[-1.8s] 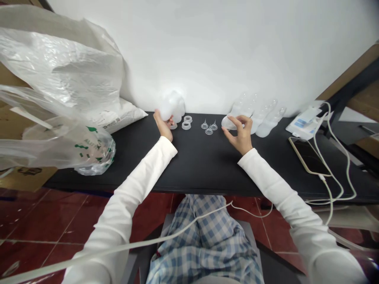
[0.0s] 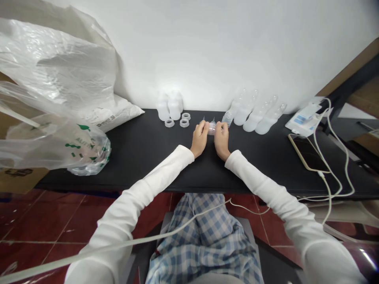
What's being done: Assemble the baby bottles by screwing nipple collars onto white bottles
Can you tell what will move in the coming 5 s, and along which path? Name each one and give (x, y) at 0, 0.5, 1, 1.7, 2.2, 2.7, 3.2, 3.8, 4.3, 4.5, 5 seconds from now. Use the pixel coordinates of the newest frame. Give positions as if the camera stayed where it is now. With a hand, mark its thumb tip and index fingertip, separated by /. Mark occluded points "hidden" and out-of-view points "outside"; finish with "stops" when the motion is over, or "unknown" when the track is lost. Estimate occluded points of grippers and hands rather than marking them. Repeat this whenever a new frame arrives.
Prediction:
white collar ring: (210, 129) (196, 128) (198, 126) (197, 126) (197, 126) (202, 126) (202, 124) (197, 131) (182, 131) (181, 131) hidden
clear bottle cap: (216, 129) (203, 128) (207, 127) (248, 103) (231, 114) stops
clear silicone nipple: (213, 129) (200, 128) (202, 126) (197, 126) (197, 126) (204, 126) (204, 124) (199, 132) (221, 114) (221, 115) (214, 129)
left hand: (210, 121)/(207, 131) (199, 119)/(195, 127) (198, 117)/(196, 127) (192, 120)/(193, 127) (192, 120)/(194, 127) (202, 118)/(200, 128) (201, 121)/(199, 129) (199, 121)/(197, 128) (181, 120)/(180, 127) (180, 121)/(180, 128) (186, 123)/(184, 128)
right hand: (220, 121)/(215, 126) (205, 132)/(199, 134) (201, 133)/(203, 121) (240, 104)/(254, 88) (226, 114)/(229, 107) (203, 128)/(207, 129) (205, 129)/(203, 132) (202, 135)/(198, 140) (223, 117)/(219, 110) (221, 120)/(218, 115) (217, 128)/(214, 123)

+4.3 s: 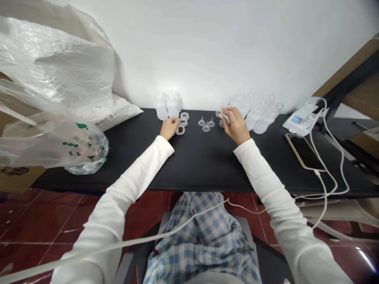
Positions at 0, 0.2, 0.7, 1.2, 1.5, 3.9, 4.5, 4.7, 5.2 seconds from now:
white baby bottle: (264, 122) (264, 122) (264, 122) (264, 120) (264, 121) (198, 129) (191, 126) (192, 126) (194, 127)
white collar ring: (274, 113) (274, 113) (274, 113) hidden hidden (213, 127) (204, 125) (206, 126) (208, 126)
clear bottle cap: (279, 107) (279, 107) (279, 107) hidden hidden (219, 126) (210, 125) (213, 126) (215, 126)
clear silicone nipple: (219, 114) (219, 115) (213, 129) (213, 129) (213, 129) hidden hidden hidden hidden
left hand: (179, 119)/(178, 127) (179, 120)/(178, 127) (185, 122)/(183, 127) (187, 125)/(184, 129) (187, 126)/(185, 131) (197, 124)/(193, 124) (183, 113)/(187, 123) stops
right hand: (221, 117)/(217, 110) (219, 119)/(217, 114) (216, 127)/(212, 123) (269, 106)/(271, 97) (272, 110)/(279, 98) (216, 116)/(212, 125) (207, 130)/(206, 132) (206, 131)/(207, 120) (209, 129)/(210, 125)

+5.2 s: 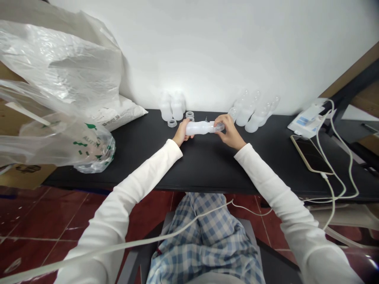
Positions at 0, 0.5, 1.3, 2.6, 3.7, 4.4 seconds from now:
white baby bottle: (198, 128) (198, 128) (153, 114) (161, 116) stops
white collar ring: (212, 127) (213, 128) (208, 135) (208, 127) (209, 126) (200, 131)
clear bottle cap: (219, 127) (219, 128) (211, 130) (215, 127) (216, 126) (206, 131)
clear silicone nipple: (217, 127) (218, 128) (210, 132) hidden hidden (203, 131)
left hand: (189, 116)/(193, 126) (189, 114)/(193, 124) (163, 120)/(150, 112) (207, 127)/(203, 131) (212, 129)/(209, 129) (200, 128)/(195, 130)
right hand: (213, 130)/(213, 126) (219, 118)/(214, 128) (208, 134)/(209, 127) (211, 121)/(218, 128) (214, 122)/(215, 124) (206, 135)/(201, 131)

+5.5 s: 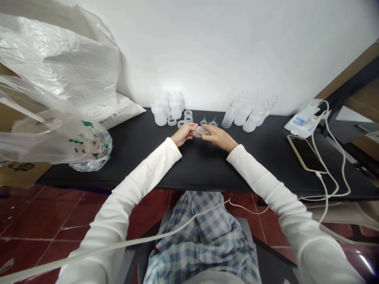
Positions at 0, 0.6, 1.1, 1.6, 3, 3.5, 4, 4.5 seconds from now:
white collar ring: (197, 132) (203, 126) (197, 129) (196, 128) (194, 124) (202, 125) (195, 127) (187, 133)
clear bottle cap: (203, 132) (210, 127) (203, 129) (204, 128) (234, 124) (232, 127) stops
clear silicone nipple: (201, 132) (201, 131) (201, 129) (200, 128) (196, 124) (205, 124) (204, 128) (214, 131)
left hand: (201, 126)/(195, 129) (202, 125)/(199, 129) (199, 122)/(195, 129) (198, 117)/(193, 128) (194, 122)/(190, 125) (205, 124)/(200, 126) (197, 119)/(193, 127) (188, 124)/(187, 132)
right hand: (206, 134)/(199, 137) (206, 125)/(210, 128) (205, 134)/(200, 137) (202, 132)/(200, 127) (228, 126)/(236, 118) (203, 128)/(207, 130) (207, 132)/(204, 133) (216, 134)/(214, 130)

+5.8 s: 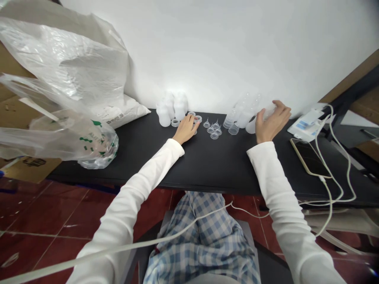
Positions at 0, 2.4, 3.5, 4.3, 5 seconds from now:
white baby bottle: (255, 124) (199, 121) (184, 113) (201, 105) (198, 106)
white collar ring: hidden (213, 126) (226, 119) (222, 124) (223, 126)
clear bottle cap: hidden (220, 128) (233, 123) (229, 125) (229, 127)
clear silicone nipple: hidden (218, 128) (231, 122) (226, 125) (226, 127)
right hand: (262, 110)/(272, 101) (214, 134)/(212, 132) (226, 124)/(222, 123) (223, 124)/(224, 118) (224, 125)/(224, 119)

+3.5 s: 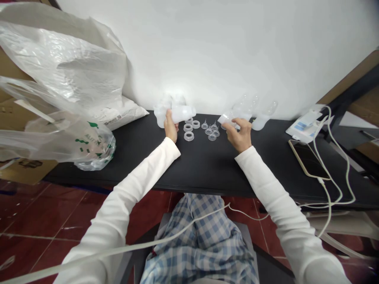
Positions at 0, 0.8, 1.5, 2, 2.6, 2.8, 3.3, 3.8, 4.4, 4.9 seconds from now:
white baby bottle: (181, 114) (199, 107) (196, 108) stops
white collar ring: (224, 121) (220, 125) (220, 127) (222, 126) (220, 128) (217, 129) (212, 132) stops
clear bottle cap: (231, 124) (226, 126) (226, 128) (228, 127) (226, 128) (223, 129) (218, 131) (215, 135) (218, 132) (216, 131)
clear silicone nipple: (229, 123) (224, 126) (224, 128) (226, 127) (224, 128) (222, 129) (216, 132) stops
left hand: (167, 108)/(178, 117) (201, 115)/(193, 108) (198, 114)/(191, 112) (191, 118)/(191, 119) (179, 127)/(181, 126) (182, 125)/(183, 122) (217, 132)/(216, 128) (207, 122)/(209, 133) (216, 130)/(211, 135) (209, 130)/(205, 135)
right hand: (224, 126)/(219, 124) (220, 126)/(221, 119) (221, 126)/(221, 120) (222, 126)/(223, 119) (221, 127)/(221, 121) (218, 128)/(219, 123) (221, 122)/(220, 133) (215, 128)/(214, 135) (221, 122)/(218, 135) (215, 124)/(220, 131)

